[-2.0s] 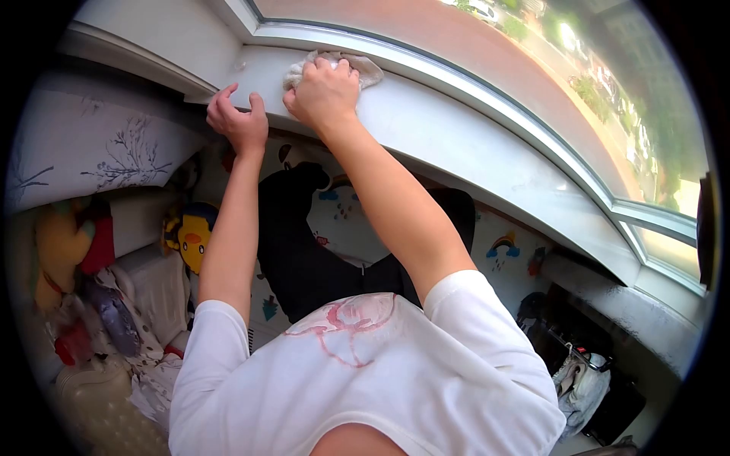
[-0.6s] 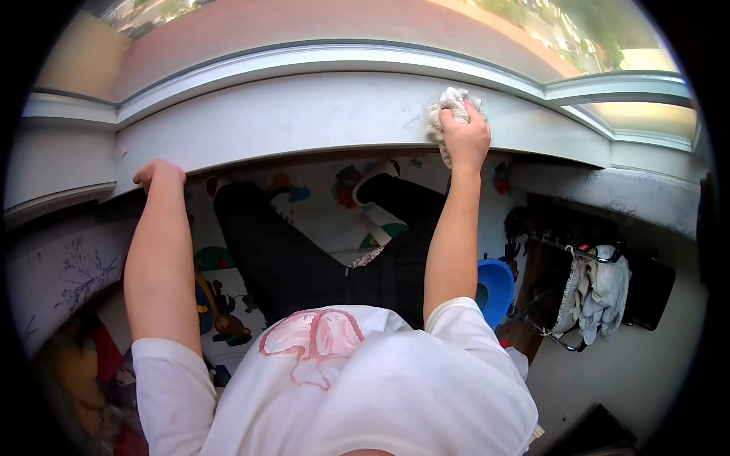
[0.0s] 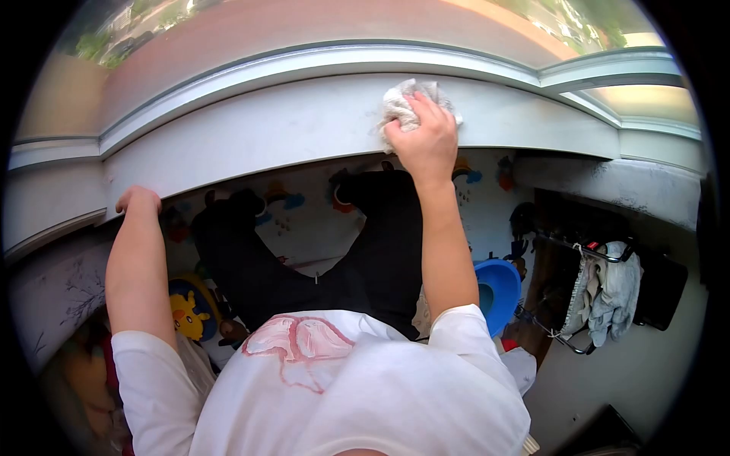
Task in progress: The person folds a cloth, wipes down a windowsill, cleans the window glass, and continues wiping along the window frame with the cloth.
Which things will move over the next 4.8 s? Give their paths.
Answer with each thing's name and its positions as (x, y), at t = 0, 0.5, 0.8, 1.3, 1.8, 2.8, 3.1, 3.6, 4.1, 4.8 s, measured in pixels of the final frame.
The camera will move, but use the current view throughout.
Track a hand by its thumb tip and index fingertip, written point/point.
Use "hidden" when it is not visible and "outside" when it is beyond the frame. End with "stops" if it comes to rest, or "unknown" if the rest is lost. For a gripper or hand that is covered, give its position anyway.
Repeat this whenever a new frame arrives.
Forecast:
off-white cleaning cloth: (415, 105) (372, 112) (416, 114) (372, 102) (486, 95) (396, 79) (358, 81) (444, 87) (489, 105) (456, 91)
left hand: (151, 212)/(144, 216) (150, 213)/(144, 219) (150, 217)/(145, 218) (151, 214)/(146, 214) (135, 198)/(141, 203) (128, 204)/(139, 198) (128, 202)/(138, 195) (127, 209)/(136, 203) stops
right hand: (397, 121)/(408, 99) (338, 140)/(350, 112) (397, 135)/(410, 111) (346, 124)/(360, 103) (479, 89)/(495, 93) (382, 77)/(397, 71) (345, 87)/(358, 74) (430, 88)/(446, 86) (482, 100)/(495, 101) (447, 92)/(461, 89)

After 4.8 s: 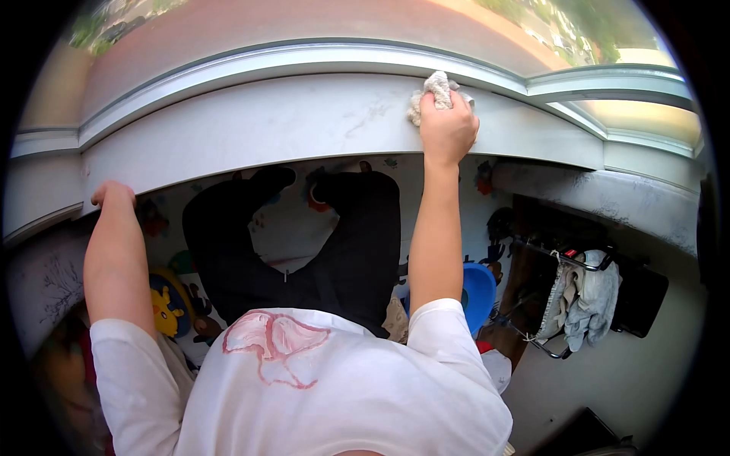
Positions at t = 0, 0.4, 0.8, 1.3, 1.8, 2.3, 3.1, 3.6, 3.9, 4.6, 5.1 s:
off-white cleaning cloth: (439, 96) (456, 84) (361, 58) (464, 82) (447, 77) (421, 67) (396, 62) (375, 67) (320, 63) (193, 159) (232, 194)
left hand: (102, 201)/(109, 196) (104, 199)/(112, 194) (101, 206)/(109, 202) (103, 198)/(113, 195) (100, 203)/(109, 197) (101, 203)/(112, 195) (103, 205)/(115, 193) (102, 205)/(115, 191) (100, 202)/(115, 190) (198, 189)/(180, 153) (237, 220)/(217, 178)
right hand: (430, 96)/(444, 93) (459, 71)/(472, 71) (345, 69)/(360, 53) (461, 72)/(469, 69) (444, 72)/(456, 64) (406, 68)/(421, 58) (384, 62)/(401, 52) (366, 64)/(384, 49) (301, 72)/(333, 50) (203, 157)/(238, 111) (235, 171)/(252, 142)

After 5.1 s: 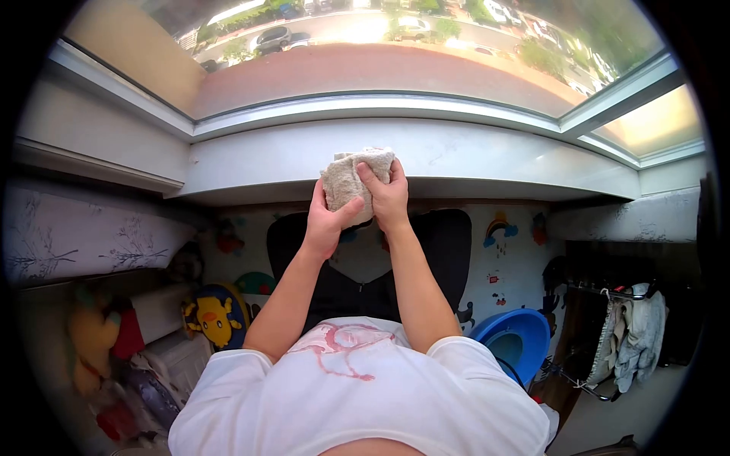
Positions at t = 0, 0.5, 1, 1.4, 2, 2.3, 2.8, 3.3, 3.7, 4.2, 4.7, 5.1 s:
off-white cleaning cloth: (354, 182) (323, 161) (284, 173) (248, 193) (182, 49) (174, 61) (171, 61) (166, 57) (159, 47) hidden (162, 37) outside
left hand: (358, 198)/(340, 172) (235, 184)/(240, 149) (202, 218)/(225, 170) (194, 226)/(212, 187) (144, 70)/(152, 60) (131, 48)/(140, 45) (137, 56)/(133, 48) (157, 55)/(143, 49) (155, 39)/(135, 41) unknown
right hand: (362, 164)/(370, 151) (392, 140)/(419, 122) (404, 160)/(374, 143) (290, 177)/(280, 162) (234, 23)/(247, 15) (214, 48)/(193, 21) (206, 97)/(217, 72) (202, 106)/(219, 59) (183, 89)/(191, 35) unknown

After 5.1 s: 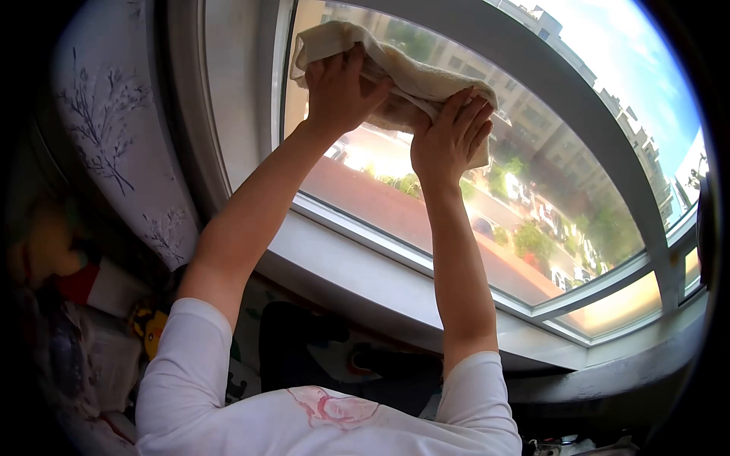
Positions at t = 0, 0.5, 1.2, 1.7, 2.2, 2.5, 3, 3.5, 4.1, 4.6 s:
off-white cleaning cloth: (397, 82) (391, 176) (476, 146) (469, 216) (526, 188) (453, 256) (576, 220) (499, 274) (588, 250) (547, 276)
left hand: (388, 87)/(359, 46) (384, 187)/(378, 152) (464, 163)/(471, 127) (449, 227)/(458, 194) (506, 199)/(521, 172) (438, 264)/(450, 242) (567, 212)/(583, 184) (464, 282)/(486, 270) (576, 235)/(593, 223) (520, 276)/(540, 263)
right hand: (422, 112)/(467, 90) (407, 206)/(443, 192) (492, 176)/(532, 166) (483, 225)/(521, 216) (535, 204)/(571, 204) (464, 265)/(496, 263) (607, 212)/(627, 224) (518, 272)/(534, 287) (621, 252)/(634, 257) (584, 277)/(586, 288)

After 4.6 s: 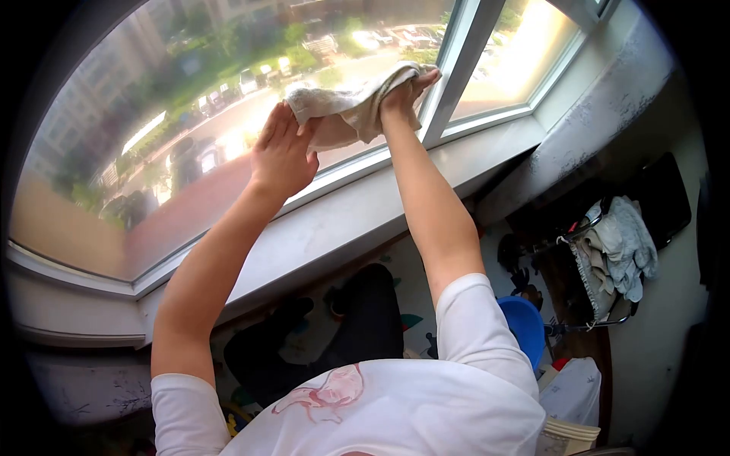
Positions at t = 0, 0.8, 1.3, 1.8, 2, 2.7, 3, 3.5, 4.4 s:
off-white cleaning cloth: (354, 109) (321, 162) (201, 251) (191, 259) (184, 267) (143, 273) (109, 247) (157, 268) (168, 264)
left hand: (310, 149)/(317, 111) (289, 208)/(279, 177) (172, 265)/(163, 258) (155, 274)/(155, 261) (139, 285)/(144, 262) (111, 294)/(108, 276) (85, 267)/(79, 258) (138, 279)/(136, 278) (149, 271)/(147, 269)
right hand: (412, 61)/(438, 68) (359, 135)/(392, 137) (212, 261)/(207, 226) (221, 266)/(214, 246) (206, 264)/(217, 259) (159, 253)/(163, 259) (110, 242)/(118, 251) (163, 262)/(166, 267) (179, 252)/(182, 251)

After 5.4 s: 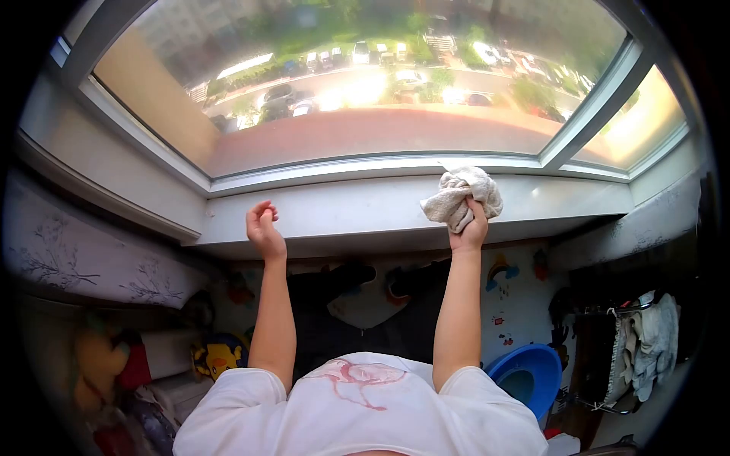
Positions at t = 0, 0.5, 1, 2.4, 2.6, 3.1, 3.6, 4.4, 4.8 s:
off-white cleaning cloth: (462, 195) outside (328, 48) outside (423, 21) (372, 139) (452, 153) (487, 178) (396, 170)
left hand: (264, 215)/(267, 207) (204, 239)/(221, 238) (205, 233)/(223, 236) (208, 236)/(230, 239) (209, 237)/(230, 240) (208, 229)/(228, 234) (210, 233)/(229, 240) (214, 233)/(233, 242) (217, 232)/(236, 241)
right hand: (473, 194)/(472, 180) outside (330, 73)/(323, 66) (453, 36)/(458, 8) (395, 64)/(417, 28) (376, 156)/(368, 154) (438, 162)/(451, 145) (476, 174)/(497, 165) (379, 190)/(399, 168)

